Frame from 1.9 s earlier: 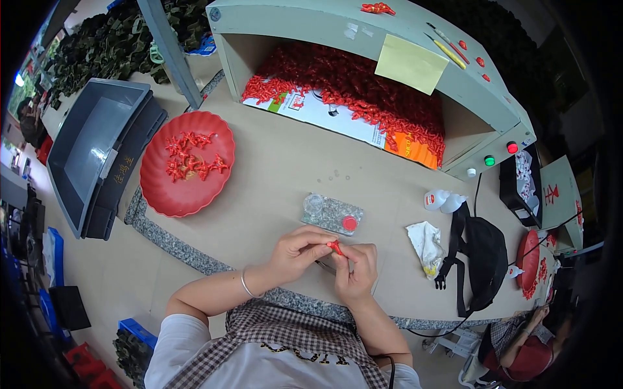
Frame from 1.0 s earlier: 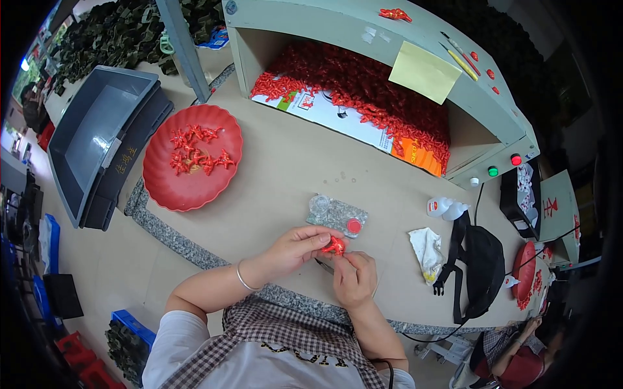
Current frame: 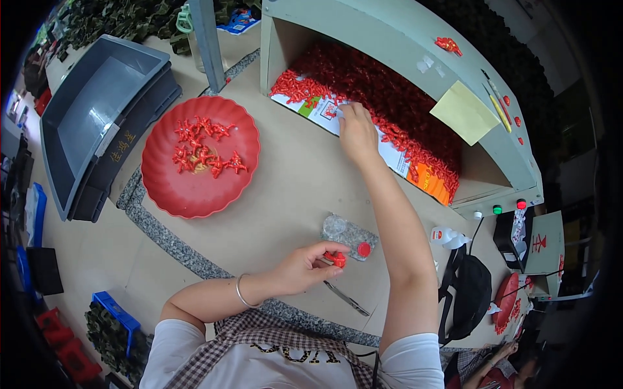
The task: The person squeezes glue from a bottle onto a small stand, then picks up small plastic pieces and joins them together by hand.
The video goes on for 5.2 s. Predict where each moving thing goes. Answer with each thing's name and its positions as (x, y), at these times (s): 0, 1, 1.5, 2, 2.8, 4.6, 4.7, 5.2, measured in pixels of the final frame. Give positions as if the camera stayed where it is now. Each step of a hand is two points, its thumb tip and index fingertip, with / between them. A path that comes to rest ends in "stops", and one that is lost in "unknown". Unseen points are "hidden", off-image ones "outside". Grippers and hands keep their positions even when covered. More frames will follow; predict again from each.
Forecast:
red plastic toy figure: (336, 259) (332, 254) (338, 264) (336, 276) (332, 269) (340, 266) (341, 264) (342, 270)
small red plastic limb piece: hidden (352, 113) (355, 270) (348, 284) (370, 254) (383, 260) (368, 277) (347, 277)
left hand: (337, 271)/(349, 249) (337, 265)/(342, 247) (343, 273)/(349, 264) (340, 282)/(345, 281) (340, 276)/(346, 274) (336, 268)/(349, 258) (338, 264)/(350, 257) (337, 269)/(349, 263)
right hand: (344, 119)/(342, 111) (355, 127)/(353, 121) (357, 274)/(360, 265) (347, 289)/(354, 284) (378, 248)/(372, 261) (390, 261)/(381, 271) (371, 280)/(372, 283) (347, 283)/(354, 282)

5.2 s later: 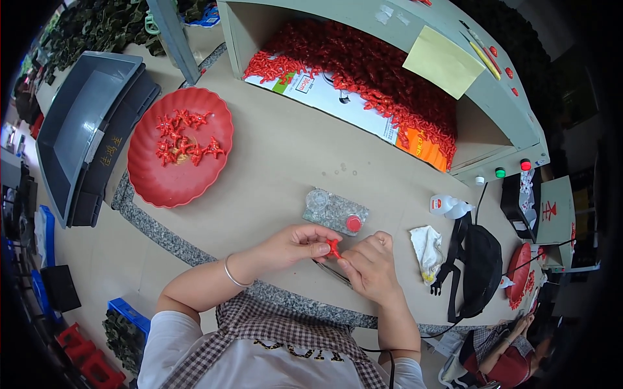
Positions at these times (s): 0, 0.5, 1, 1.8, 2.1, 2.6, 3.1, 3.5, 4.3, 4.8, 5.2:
red plastic toy figure: (333, 247) (330, 242) (330, 244) (329, 237) (330, 235) stops
small red plastic limb piece: (338, 255) (335, 250) (335, 250) (334, 243) (334, 242) (335, 241) (334, 242) (334, 243) (333, 242) hidden hidden
left hand: (327, 247)/(340, 240) (325, 245)/(336, 239) (324, 248)/(336, 238) (323, 240)/(332, 232) (323, 240)/(332, 232) (324, 238)/(333, 228) (324, 239)/(333, 229) (324, 240)/(334, 230) (326, 241)/(335, 224) stops
right hand: (339, 261)/(346, 260) (338, 255)/(344, 252) (337, 252)/(345, 252) (335, 247)/(341, 244) (336, 245)/(341, 242) (335, 244)/(340, 242) (335, 244)/(340, 241) (334, 245)/(340, 241) (332, 248)/(342, 243) (344, 241)/(348, 232) (341, 242)/(345, 235)

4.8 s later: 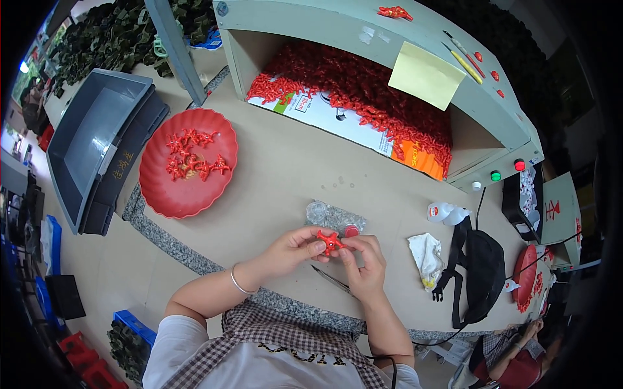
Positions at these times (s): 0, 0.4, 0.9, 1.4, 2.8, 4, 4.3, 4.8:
red plastic toy figure: (330, 242) (329, 241) (329, 240) (335, 253) (338, 260) (335, 263) (335, 262) (329, 242)
left hand: (322, 244)/(335, 234) (321, 246)/(334, 233) (322, 246)/(335, 233) (325, 253)/(337, 246) (330, 263)/(339, 254) unknown
right hand: (342, 249)/(345, 241) (339, 250)/(343, 243) (339, 251)/(342, 244) (355, 247)/(354, 240) (348, 250)/(347, 243) (343, 251)/(341, 250) (343, 250)/(341, 248) (335, 259)/(345, 244)

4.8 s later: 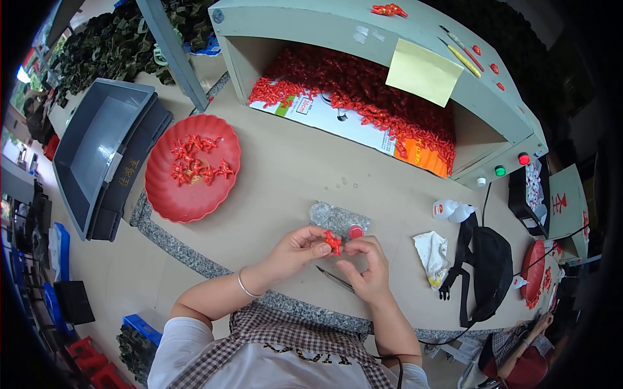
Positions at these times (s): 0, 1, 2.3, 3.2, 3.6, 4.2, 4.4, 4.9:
red plastic toy figure: (333, 242) (330, 244) (332, 243) hidden hidden hidden (210, 183) (210, 183)
left hand: (325, 246)/(333, 237) (326, 250)/(335, 238) (326, 250)/(332, 236) (243, 148)/(241, 144) (284, 105)/(285, 101) (313, 96)/(317, 90) (335, 103)/(339, 97) (335, 104)/(338, 102)
right hand: (339, 258)/(348, 244) (342, 255)/(345, 249) (346, 250)/(349, 244) (356, 247)/(356, 242) (358, 243)/(357, 239) (361, 244)/(361, 239) (362, 242)/(363, 238) (369, 238)/(371, 233)

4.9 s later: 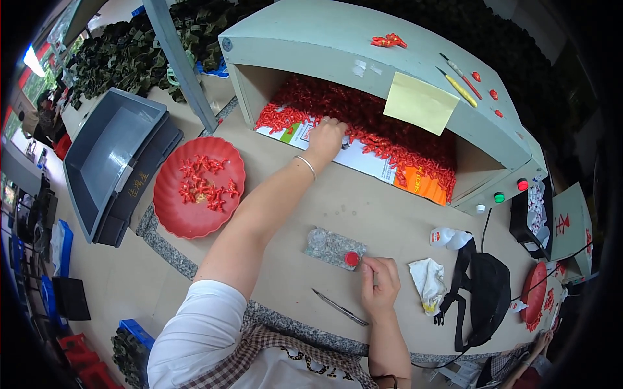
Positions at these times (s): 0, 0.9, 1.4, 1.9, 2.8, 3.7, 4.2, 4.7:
small red plastic limb piece: hidden hidden hidden (322, 284) (340, 282) (364, 262) stops
left hand: (339, 132)/(342, 130) (319, 287)/(328, 273) (312, 266)/(326, 264) (311, 267)/(328, 264) (330, 283)/(337, 278) stops
right hand: (365, 264)/(367, 259) (327, 293)/(331, 285) (330, 292)/(337, 285) (323, 286)/(332, 278) (338, 290)/(351, 281) (370, 252)/(368, 266) stops

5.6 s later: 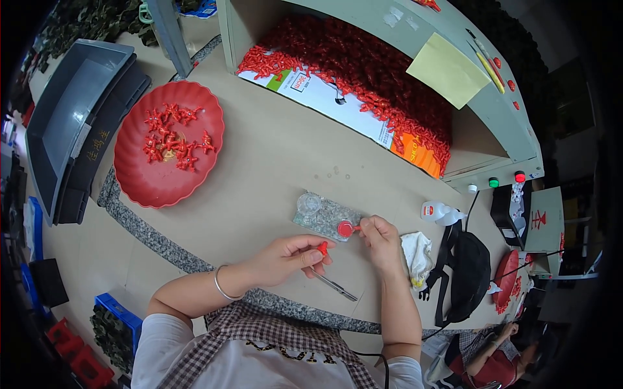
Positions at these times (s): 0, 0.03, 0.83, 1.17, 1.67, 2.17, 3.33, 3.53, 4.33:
small red plastic limb piece: (356, 229) (359, 227) (336, 264) (331, 263) (328, 259) (328, 260) (329, 252) stops
left hand: (319, 255)/(332, 247) (319, 254)/(332, 246) (318, 250)/(332, 245) (318, 253)/(331, 246) (316, 254)/(326, 247) (316, 256)/(327, 249) (314, 248)/(323, 238) stops
right hand: (364, 218)/(362, 235) (365, 218)/(363, 234) (335, 271)/(345, 268) (329, 269)/(339, 267) (324, 263)/(335, 263) (325, 265)/(337, 263) (323, 255)/(335, 255) stops

